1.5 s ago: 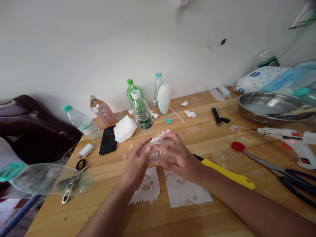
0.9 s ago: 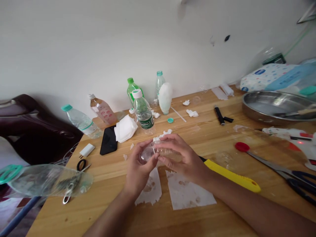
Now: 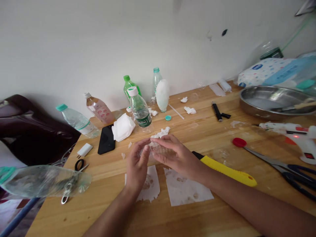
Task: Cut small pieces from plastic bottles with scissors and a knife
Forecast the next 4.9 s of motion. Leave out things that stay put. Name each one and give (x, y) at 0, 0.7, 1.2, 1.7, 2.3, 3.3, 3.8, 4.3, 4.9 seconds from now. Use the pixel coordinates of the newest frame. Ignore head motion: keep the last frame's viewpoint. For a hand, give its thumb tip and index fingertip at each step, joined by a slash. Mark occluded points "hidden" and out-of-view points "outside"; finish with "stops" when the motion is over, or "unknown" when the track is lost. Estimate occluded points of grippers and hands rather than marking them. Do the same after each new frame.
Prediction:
left hand: (148, 145)/(150, 140) (143, 146)/(150, 142) (141, 145)/(148, 143) (142, 147)/(148, 143) (145, 148)/(147, 137) (157, 151)/(153, 142) (157, 151)/(152, 143) (152, 146)/(153, 138) (160, 157)/(152, 136)
right hand: (155, 156)/(151, 140) (154, 154)/(150, 140) (152, 158)/(149, 141) (151, 158)/(149, 139) (153, 155)/(150, 139) (157, 158)/(151, 141) (158, 155)/(150, 141) (159, 151)/(151, 139) (160, 150)/(152, 135)

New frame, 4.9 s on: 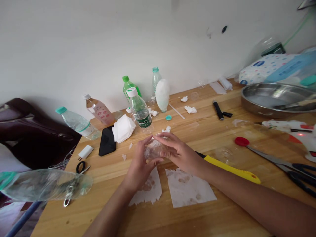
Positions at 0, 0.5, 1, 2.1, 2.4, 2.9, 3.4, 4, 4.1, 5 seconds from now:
left hand: (162, 158)/(153, 138) (164, 157)/(154, 139) (162, 156)/(153, 140) (160, 155)/(158, 144) (159, 154)/(158, 143) (157, 151)/(156, 143) (157, 153)/(157, 144) (163, 158)/(157, 143) (163, 159)/(158, 143) (167, 170)/(156, 145)
right hand: (161, 151)/(153, 136) (160, 145)/(153, 135) (159, 149)/(151, 141) (159, 151)/(154, 141) (159, 150)/(155, 140) (160, 147)/(155, 138) (158, 151)/(152, 141) (159, 153)/(152, 142) (159, 154)/(153, 141) (159, 159)/(156, 161)

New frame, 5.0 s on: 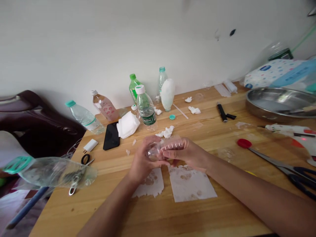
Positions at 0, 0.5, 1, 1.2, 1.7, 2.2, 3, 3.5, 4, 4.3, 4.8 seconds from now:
left hand: (171, 165)/(161, 141) (171, 165)/(161, 141) (168, 157)/(158, 139) (166, 158)/(159, 140) (173, 165)/(162, 142) (173, 165)/(161, 141) (174, 160)/(166, 138) (169, 164)/(166, 140) (169, 162)/(164, 139) (169, 161)/(163, 141) (172, 160)/(161, 139)
right hand: (164, 153)/(161, 155) (166, 155)/(161, 155) (162, 155)/(159, 140) (161, 156)/(158, 144) (166, 160)/(161, 154) (166, 162)/(162, 156) (163, 145)/(169, 158) (167, 163)/(166, 158) (166, 159)/(164, 155) stops

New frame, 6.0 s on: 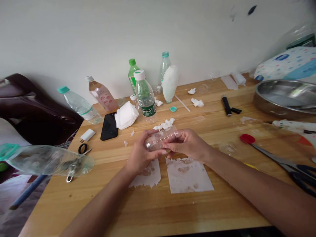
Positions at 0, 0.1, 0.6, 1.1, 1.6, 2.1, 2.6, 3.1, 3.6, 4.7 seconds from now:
clear ribbed cut plastic bottle section: (162, 139) (162, 139) (163, 139) (164, 142) (165, 141) (161, 138) (161, 140) (163, 141) (154, 131) (157, 137)
left hand: (169, 150)/(159, 133) (169, 151)/(159, 133) (166, 150)/(159, 133) (170, 156)/(159, 133) (170, 155)/(156, 132) (165, 148)/(155, 132) (166, 151)/(160, 132) (165, 152)/(160, 134) (156, 144)/(148, 125) (161, 150)/(151, 126)
right hand: (165, 147)/(165, 146) (164, 148)/(164, 146) (164, 147)/(164, 147) (164, 149)/(164, 150) (163, 151)/(164, 153) (163, 147)/(160, 144) (162, 148)/(160, 150) (159, 149)/(158, 152) (171, 127)/(169, 128) (164, 144)/(160, 136)

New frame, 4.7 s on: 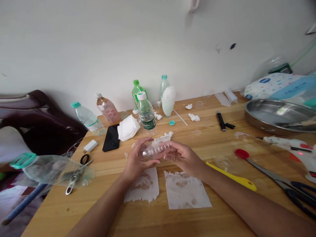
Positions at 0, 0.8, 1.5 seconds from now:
clear ribbed cut plastic bottle section: (157, 150) (157, 145) (102, 182)
left hand: (160, 162)/(151, 139) (156, 155)/(151, 140) (104, 187)/(96, 174)
right hand: (163, 157)/(159, 148) (169, 144)/(174, 127) (223, 152)/(178, 153)

